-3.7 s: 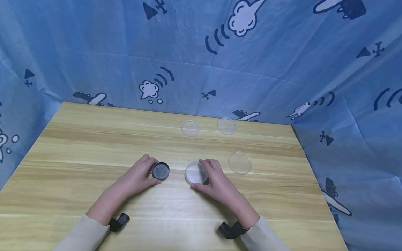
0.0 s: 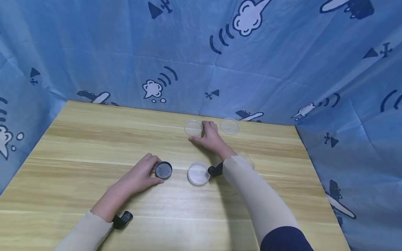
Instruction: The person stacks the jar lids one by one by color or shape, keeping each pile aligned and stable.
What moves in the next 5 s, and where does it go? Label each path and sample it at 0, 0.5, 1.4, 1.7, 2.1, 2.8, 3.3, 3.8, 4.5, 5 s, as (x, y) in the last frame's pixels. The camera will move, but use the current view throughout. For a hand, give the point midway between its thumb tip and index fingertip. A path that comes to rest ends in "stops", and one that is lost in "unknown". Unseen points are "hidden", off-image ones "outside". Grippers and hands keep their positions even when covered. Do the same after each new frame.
clear round plastic lid: (193, 128) (194, 129) (193, 130) (193, 130) (195, 133) (197, 140) (198, 142) (200, 148) (202, 155) (201, 159)
right hand: (203, 130) (201, 128) (201, 129) (201, 130) (203, 133) (205, 139) (206, 142) (209, 147) (210, 155) (210, 159)

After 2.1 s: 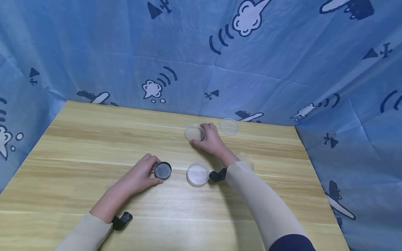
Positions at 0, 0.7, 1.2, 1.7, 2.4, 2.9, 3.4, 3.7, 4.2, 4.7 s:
clear round plastic lid: (195, 133) (196, 140) (198, 143) (200, 148) (201, 155) (201, 160) (199, 161) (198, 164) (197, 168) (197, 170)
right hand: (203, 133) (205, 139) (206, 142) (208, 148) (210, 155) (209, 159) (208, 162) (207, 164) (206, 167) (206, 170)

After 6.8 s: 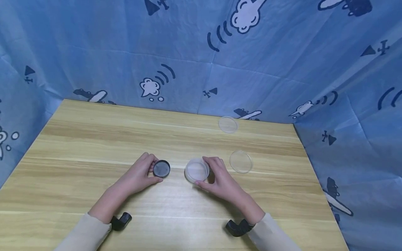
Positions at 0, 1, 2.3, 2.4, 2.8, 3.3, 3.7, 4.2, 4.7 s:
right hand: (205, 171) (229, 160) (211, 171) (211, 171) (207, 170) (202, 170) stops

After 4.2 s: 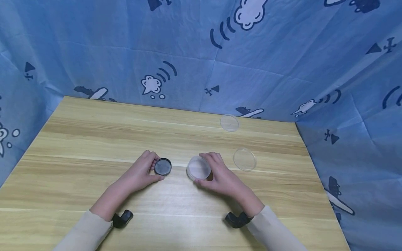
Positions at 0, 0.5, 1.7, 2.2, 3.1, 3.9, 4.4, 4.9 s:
right hand: (205, 168) (205, 167) (205, 167) (206, 167) (207, 167) (239, 155) (251, 155) (250, 156)

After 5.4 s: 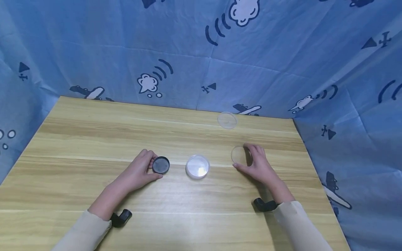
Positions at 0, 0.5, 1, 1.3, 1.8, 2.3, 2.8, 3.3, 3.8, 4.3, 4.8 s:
clear round plastic lid: (242, 157) (238, 160) (234, 167) (235, 171) stops
right hand: (246, 154) (242, 159) (238, 167) (239, 170) (238, 171) (239, 171) (241, 165) (247, 145) (244, 131) (240, 123) (235, 120)

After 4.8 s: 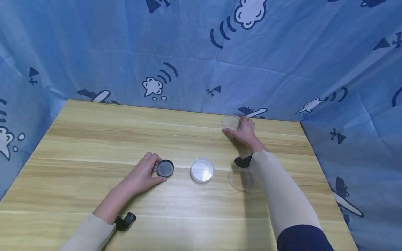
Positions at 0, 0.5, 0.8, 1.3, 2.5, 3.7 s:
clear round plastic lid: (232, 123) (231, 124) (231, 126) (234, 131) (242, 170) hidden
right hand: (240, 122) (240, 122) (240, 125) (243, 129) (250, 168) unknown

